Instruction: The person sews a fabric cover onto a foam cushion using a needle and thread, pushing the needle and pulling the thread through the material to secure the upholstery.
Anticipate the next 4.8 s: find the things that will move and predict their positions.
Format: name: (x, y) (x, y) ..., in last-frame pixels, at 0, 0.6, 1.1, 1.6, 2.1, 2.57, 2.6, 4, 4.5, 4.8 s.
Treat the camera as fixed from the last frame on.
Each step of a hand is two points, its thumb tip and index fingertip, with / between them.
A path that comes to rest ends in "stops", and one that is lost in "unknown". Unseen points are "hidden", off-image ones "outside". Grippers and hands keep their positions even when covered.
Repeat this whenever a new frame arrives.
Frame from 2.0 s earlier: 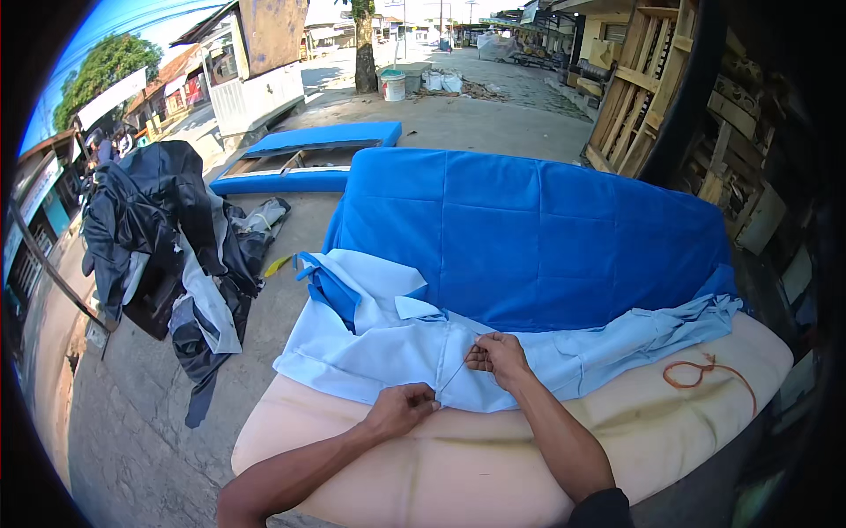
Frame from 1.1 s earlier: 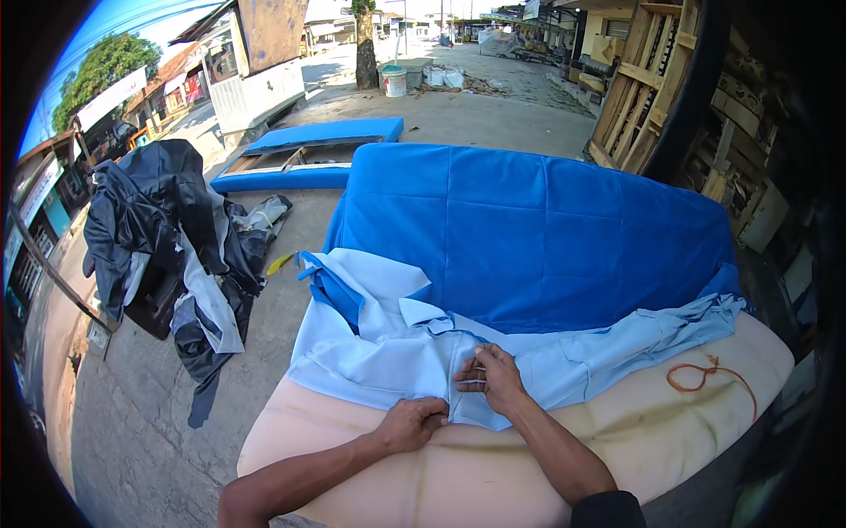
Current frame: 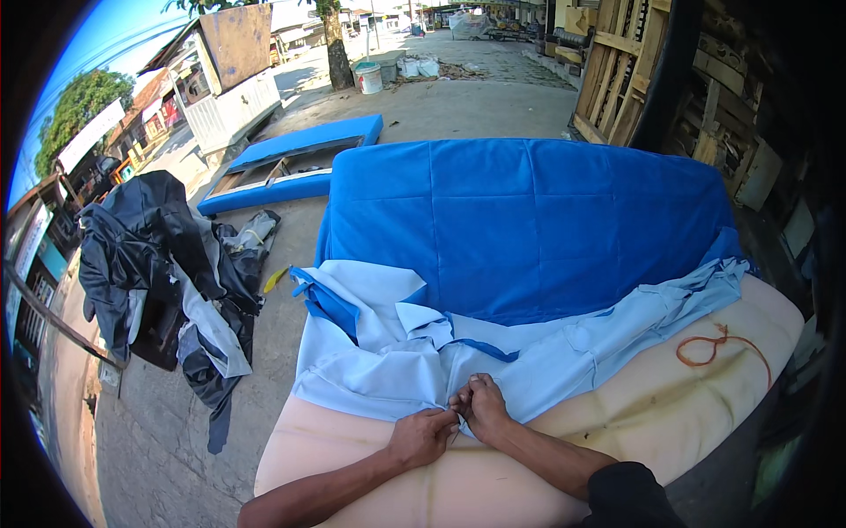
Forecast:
long sewing needle: hidden (429, 471) (433, 473) (370, 508) (448, 434) (384, 451) (380, 452) (382, 399) (422, 401) (419, 400)
light blue fabric cover: (496, 366) (503, 365) (503, 366) (494, 365) (506, 361) (503, 364) (500, 366) (537, 406) stops
left hand: (455, 427)/(453, 422) (417, 497)/(402, 501) (432, 501)/(398, 507) outside (453, 439)/(439, 443) (379, 487)/(377, 495) (377, 488)/(377, 497) (394, 453)/(401, 435) (419, 442)/(430, 419) (419, 434)/(429, 413)
right hand: (473, 375)/(465, 378) (456, 376)/(451, 387) (448, 412)/(444, 408) (451, 406)/(450, 401) (519, 375)/(526, 354) (489, 369)/(492, 363) (484, 368)/(486, 364) (779, 438)/(755, 414) (479, 426)/(475, 410) (486, 432)/(486, 426)

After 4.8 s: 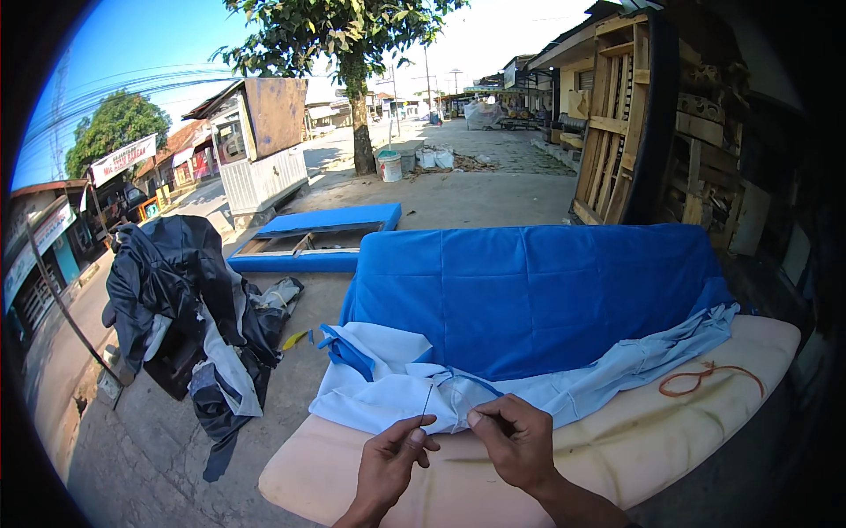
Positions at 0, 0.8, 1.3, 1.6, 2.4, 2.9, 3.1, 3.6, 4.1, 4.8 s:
long sewing needle: (426, 405) (430, 404) (431, 402) (432, 402) (438, 410) (439, 409) (439, 409) (438, 410) (440, 411) (453, 424)
left hand: (424, 430)/(433, 419) (427, 429)/(435, 419) (427, 430)/(435, 421) (428, 431)/(436, 422) (432, 434)/(438, 426) (433, 434)/(439, 426) (432, 433)/(438, 424) (428, 434)/(436, 424) (428, 435)/(435, 426) (434, 442)/(443, 434)

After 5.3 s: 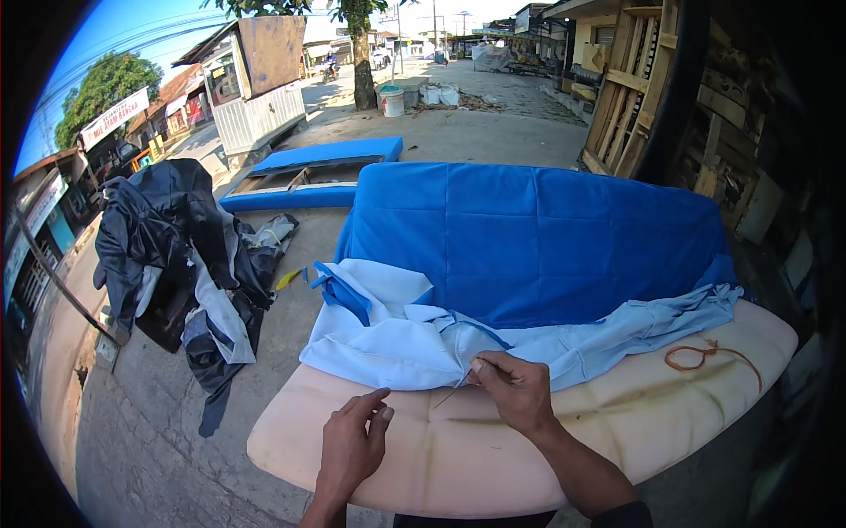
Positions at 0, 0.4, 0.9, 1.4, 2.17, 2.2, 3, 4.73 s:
long sewing needle: (451, 392) (437, 409) hidden hidden hidden hidden hidden hidden
pale pink foam cushion: (522, 438) (505, 442) (499, 408) (512, 375) (516, 367) (517, 370) (519, 367) (547, 438)
thin orange thread: (465, 366) (444, 379) (462, 332) (482, 271) (482, 271) (482, 271) hidden hidden
left hand: (389, 412)/(388, 395) (338, 483)/(341, 470) (368, 365)/(369, 348) (366, 362)/(360, 348) (378, 474)/(392, 465) (383, 470)/(393, 461) outside (204, 347)/(212, 350)
right hand: (479, 365)/(476, 360) (449, 387)/(450, 382) (445, 364)/(446, 363) (467, 417)/(442, 350) (466, 388)/(439, 333) (468, 393)/(441, 339) (469, 390)/(444, 334) (429, 519)/(409, 469)

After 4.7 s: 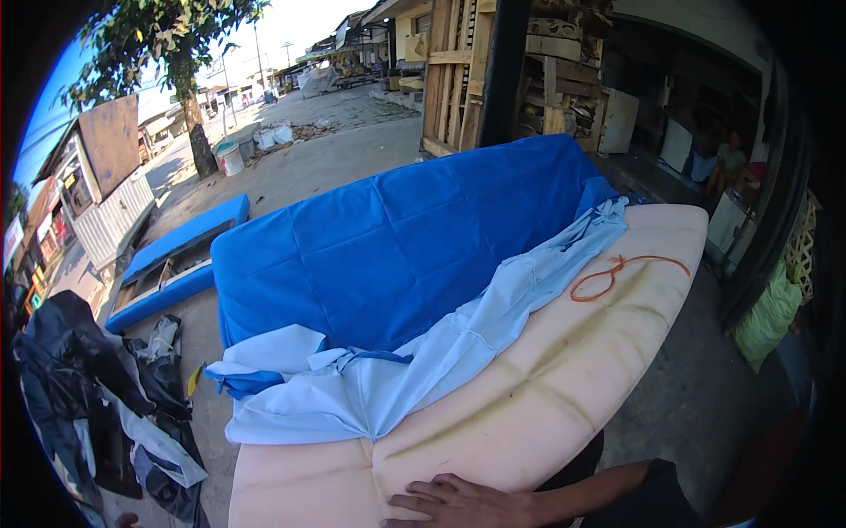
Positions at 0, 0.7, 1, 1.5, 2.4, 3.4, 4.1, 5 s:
pale pink foam cushion: (502, 416) (603, 309) stops
looped orange string bundle: (616, 272) (616, 272) (610, 278) (632, 264) (591, 284) stops
thin orange thread: hidden hidden hidden (662, 248) hidden (558, 257) (527, 238) (512, 276)
left hand: (145, 500)/(154, 498) (503, 353)/(494, 352) (570, 290)/(562, 292) (633, 261)/(628, 268) (643, 220)/(638, 222) (545, 256)/(537, 263) (365, 294)/(367, 304) (503, 285)/(498, 279)
right hand: outside/(395, 522) (602, 327)/(593, 318) (623, 259)/(617, 255) (677, 243)/(677, 241) (772, 349)/(772, 353) (587, 251)/(570, 254) (662, 183)/(656, 186) (521, 266)/(516, 272)

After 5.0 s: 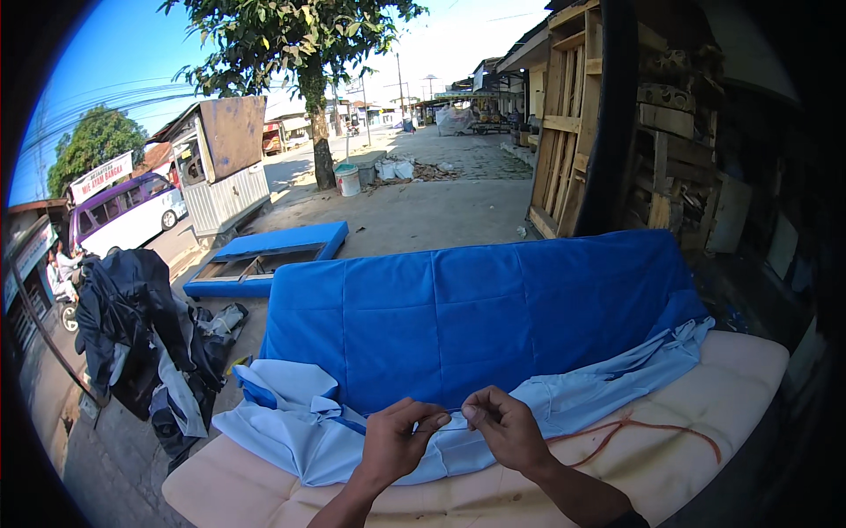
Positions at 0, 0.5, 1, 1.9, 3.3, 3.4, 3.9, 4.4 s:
long sewing needle: hidden (335, 368) (350, 380) (376, 400) hidden hidden (385, 394) hidden
thin orange thread: (456, 413) (432, 380) (469, 367) (445, 392) (438, 402) (427, 400) (444, 406) (453, 405)
left hand: (441, 418)/(439, 410) (362, 379)/(363, 387) (418, 395)/(421, 384) (420, 394)/(426, 390) (426, 400)/(432, 388) (391, 385)/(392, 371) (442, 407)/(442, 404) (438, 401)/(448, 401)
right hand: (466, 408)/(466, 410) (502, 371)/(502, 373) (500, 372)/(501, 369) (460, 412)/(462, 407) (448, 428)/(447, 418) (463, 437)/(460, 425) (443, 433)/(447, 379) (462, 408)/(466, 403)

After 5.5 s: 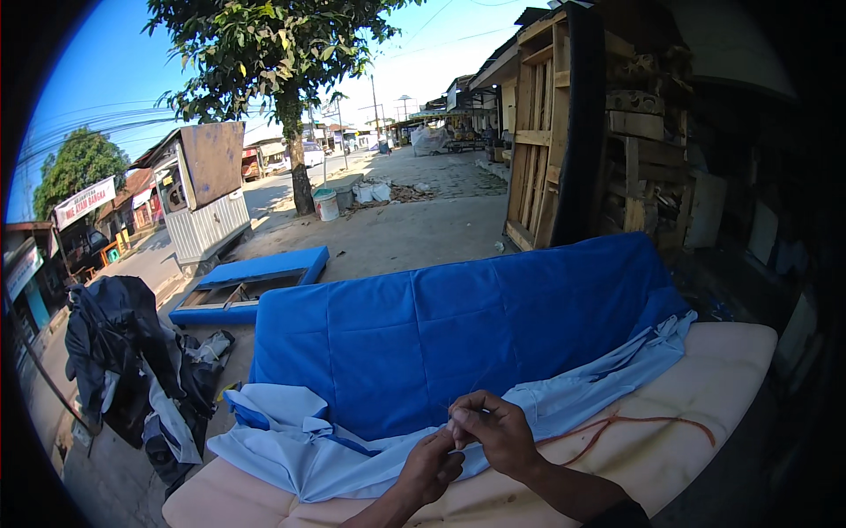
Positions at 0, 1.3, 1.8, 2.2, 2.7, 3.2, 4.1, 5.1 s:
thin orange thread: (452, 426) (469, 428) (452, 421) (443, 431) (437, 425) (435, 421) (449, 421) (447, 421)
left hand: (447, 424)/(463, 433) (479, 441)/(482, 437) (431, 420)/(443, 409) (431, 422)/(437, 418) (428, 419)/(426, 417) (427, 419)/(433, 422) (436, 426)/(450, 420) (437, 427)/(449, 419)
right hand: (458, 416)/(453, 415) (471, 396)/(468, 395) (475, 404)/(468, 404) (453, 422)/(447, 423) (445, 425)/(445, 420) (447, 430)/(443, 420) (458, 423)/(460, 410) (456, 422)/(458, 410)

